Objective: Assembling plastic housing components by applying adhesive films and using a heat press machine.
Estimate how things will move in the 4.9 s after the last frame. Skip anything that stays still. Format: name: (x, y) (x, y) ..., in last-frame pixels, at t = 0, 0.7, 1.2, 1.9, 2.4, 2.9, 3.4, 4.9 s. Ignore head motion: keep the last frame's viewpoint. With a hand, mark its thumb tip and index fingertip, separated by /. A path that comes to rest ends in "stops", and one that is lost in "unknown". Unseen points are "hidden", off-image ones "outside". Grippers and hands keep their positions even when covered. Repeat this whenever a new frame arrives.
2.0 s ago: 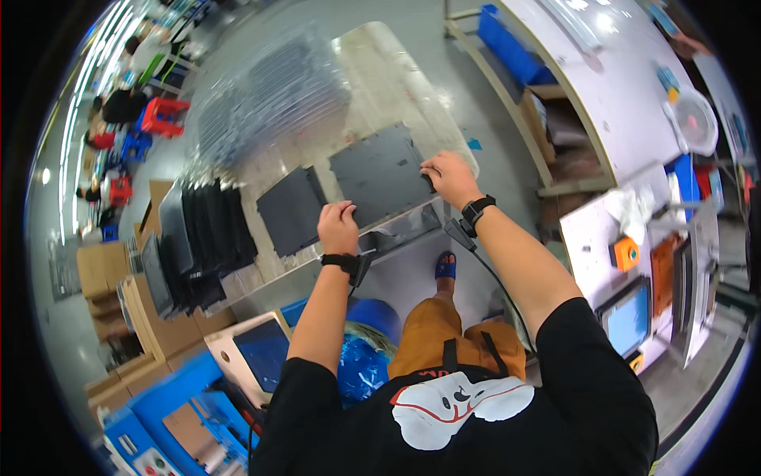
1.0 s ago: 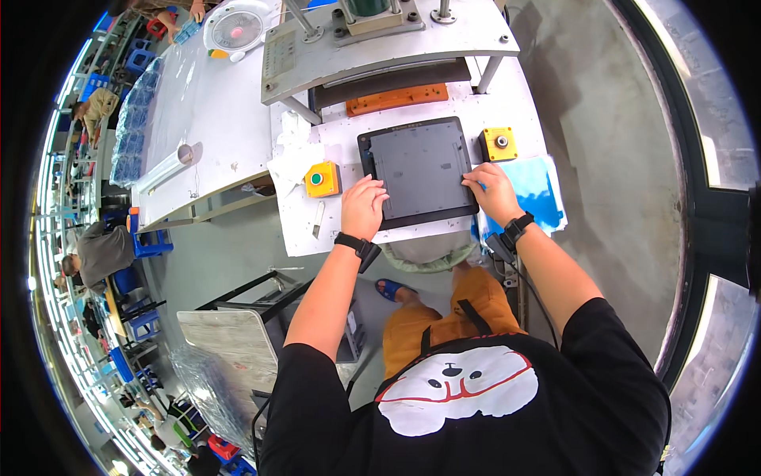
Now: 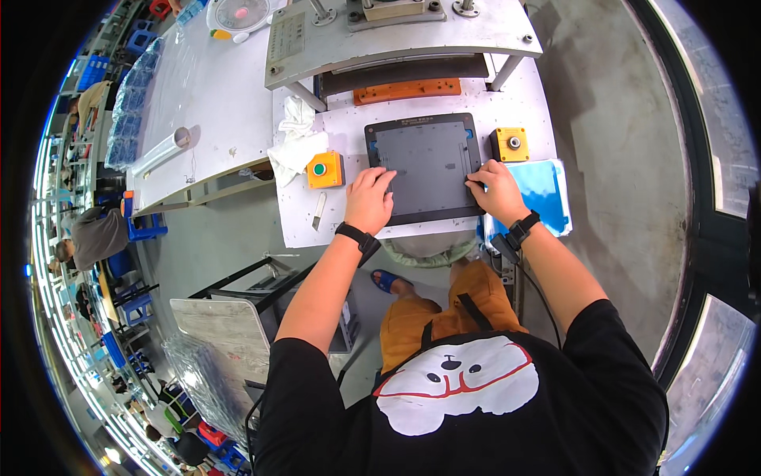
dark gray plastic panel: (424, 168) (426, 168) (419, 164) (425, 169) (423, 172) (427, 172) (424, 131) (383, 58)
left hand: (390, 197)/(393, 179) (402, 208)/(425, 155) (410, 198)/(420, 165) (385, 201)/(379, 182) (375, 196)/(374, 191) (381, 204)/(388, 186) (399, 155)/(399, 145) (404, 343)/(408, 345)
right hand: (470, 185)/(472, 179) (454, 194)/(434, 143) (445, 198)/(428, 158) (479, 194)/(476, 182) (481, 180)/(481, 176) (485, 142)/(473, 147) (441, 172)/(420, 145) (387, 81)/(390, 53)

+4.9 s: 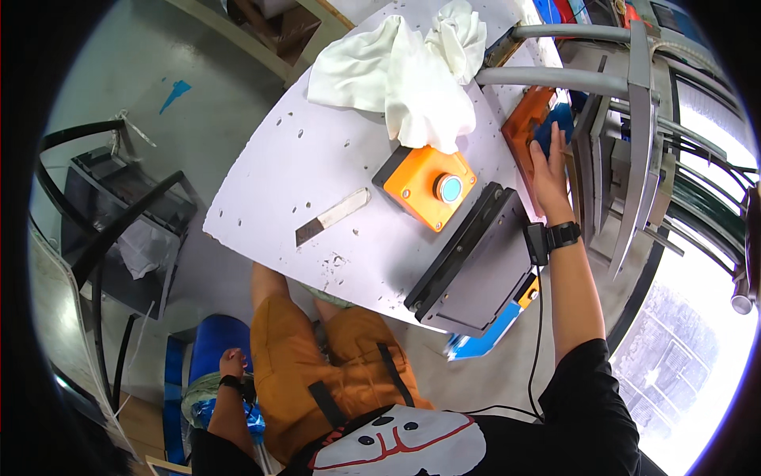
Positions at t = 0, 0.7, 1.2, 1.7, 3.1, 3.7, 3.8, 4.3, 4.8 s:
blue adhesive film: (490, 330) (490, 330) (490, 330) (490, 330) (490, 330) (471, 308) (476, 315) (522, 359) (555, 378)
left hand: (238, 348)/(240, 350) (287, 312)/(281, 294) (387, 142)/(358, 103) (367, 130)/(336, 93) (146, 340)/(146, 340) (420, 369)/(419, 357) (441, 368)/(439, 359) (503, 371)/(506, 358) (521, 382)/(521, 374)
right hand: (532, 143)/(556, 126) (525, 305)/(531, 288) (519, 281)/(511, 275) (516, 275)/(511, 271) (421, 332)/(415, 329) (474, 327)/(470, 328) (479, 332)/(474, 332) (500, 358)/(497, 353) (515, 383)/(515, 378)

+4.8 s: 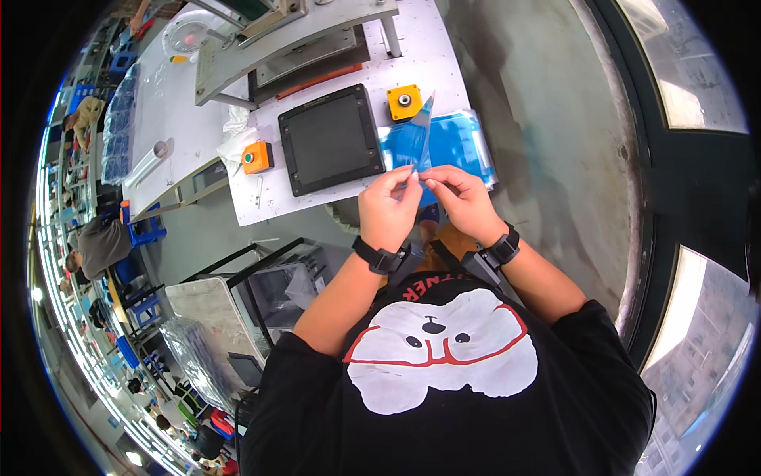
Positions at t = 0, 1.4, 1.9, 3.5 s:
blue adhesive film: (413, 140) (287, 206) (280, 236) (236, 249)
blue adhesive film: hidden (454, 177) (434, 160) (434, 160)
left hand: (417, 178)/(414, 171) (227, 225)/(239, 204) (254, 261)/(258, 257) (247, 255)/(250, 255)
right hand: (431, 184)/(424, 180) (444, 147)/(450, 137) (409, 158)/(414, 156) (364, 225)/(357, 234)

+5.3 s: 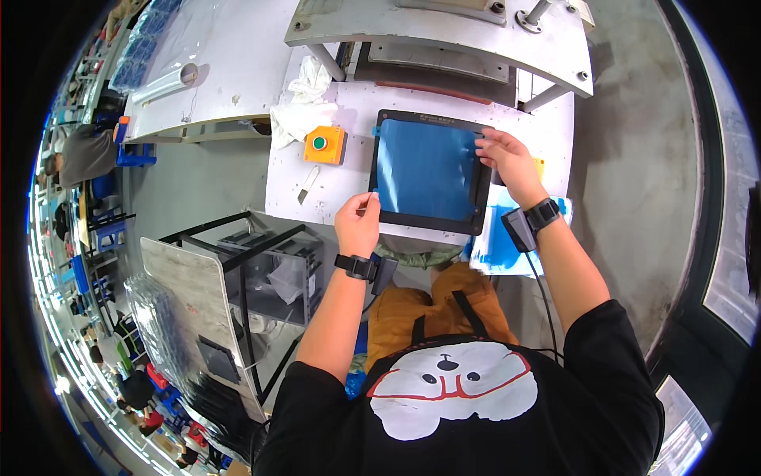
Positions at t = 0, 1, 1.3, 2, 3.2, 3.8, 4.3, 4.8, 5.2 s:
blue adhesive film: (426, 169) (422, 171) (429, 170) (431, 172) (431, 171) (431, 172) (432, 169) (444, 142) (444, 142)
left hand: (375, 194)/(375, 196) (367, 197)/(368, 199) (369, 199)/(369, 201) (376, 205)/(363, 201) (374, 198)/(373, 195) (382, 133)/(378, 134) (384, 127)/(381, 129) (279, 283)/(276, 279) (236, 344)/(227, 353)
right hand: (488, 144)/(483, 131) (480, 146)/(482, 145) (493, 137)/(495, 140) (491, 144)/(494, 141) (493, 147)/(494, 147) (487, 206)/(488, 205) (481, 209)/(484, 210) (492, 207)/(496, 207) (313, 294)/(313, 288)

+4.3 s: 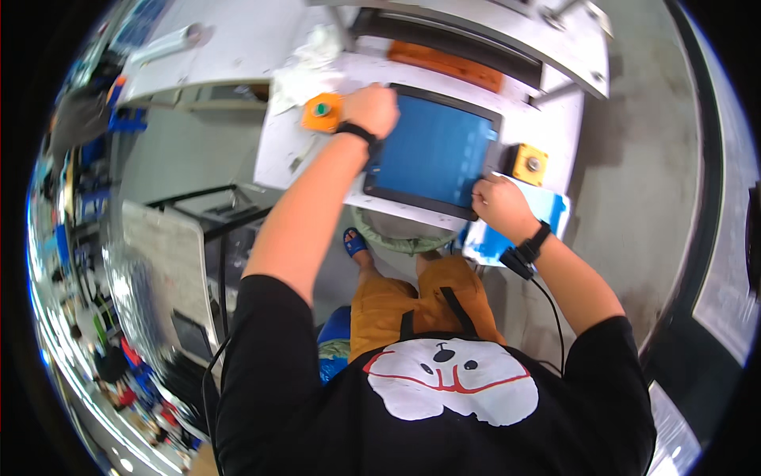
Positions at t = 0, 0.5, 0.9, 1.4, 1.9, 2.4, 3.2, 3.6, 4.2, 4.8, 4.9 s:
dark gray plastic panel: (191, 336) (191, 336) (193, 341) (156, 357) (144, 306) (381, 218) (432, 194) (441, 193) (435, 169) (439, 153) (439, 151)
blue adhesive film: (433, 151) (448, 125) (448, 125) (448, 125) (448, 125) (448, 125) (448, 125) (448, 125) (448, 125) hidden hidden
left hand: (389, 104)/(385, 106) (261, 256)/(259, 252) (211, 322)/(202, 331) (162, 367)/(161, 363) (166, 341)/(168, 338) (308, 246)/(314, 238) (362, 139)/(381, 122) (385, 123)/(392, 100) (376, 180)/(376, 173) (384, 162)/(385, 159) (386, 163)/(385, 159)
right hand: (479, 197)/(482, 197) (491, 196)/(495, 196) (298, 270)/(298, 264) (275, 304)/(275, 294) (217, 290)/(220, 267) (448, 233)/(455, 202) (507, 216)/(545, 156) (480, 172)/(481, 160) (478, 172)/(492, 161) (480, 199)/(485, 191) (481, 194)/(486, 188)

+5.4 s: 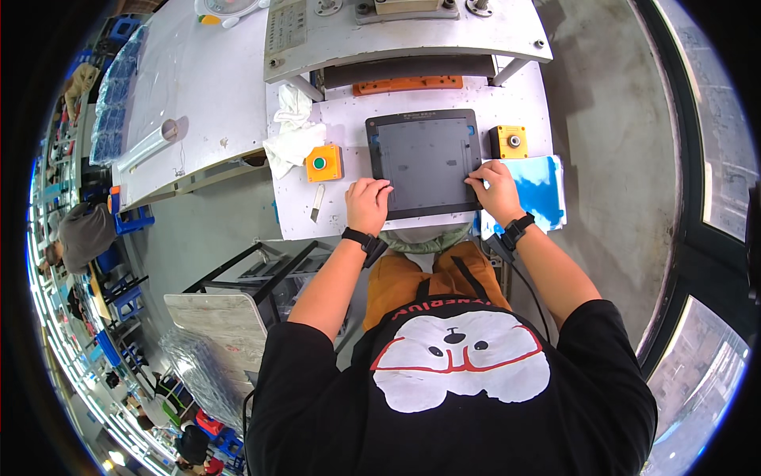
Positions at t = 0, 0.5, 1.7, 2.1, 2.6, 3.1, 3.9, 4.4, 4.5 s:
dark gray plastic panel: (426, 164) (424, 163) (424, 165) (424, 162) (424, 161) (426, 162) (427, 155) (433, 189) (433, 218)
left hand: (389, 188)/(386, 185) (390, 190)/(387, 182) (402, 204)/(427, 150) (408, 199)/(426, 150) (431, 230)/(429, 197) (423, 176)/(416, 143) (395, 177)/(393, 170) (379, 197)/(380, 190) (359, 220)/(372, 212)
right hand: (471, 181)/(475, 176) (469, 179)/(472, 175) (456, 197)/(435, 147) (451, 192)/(435, 147) (450, 224)/(442, 198) (433, 183)/(433, 151) (468, 175)/(468, 169) (492, 199)/(494, 197) (504, 207)/(503, 205)

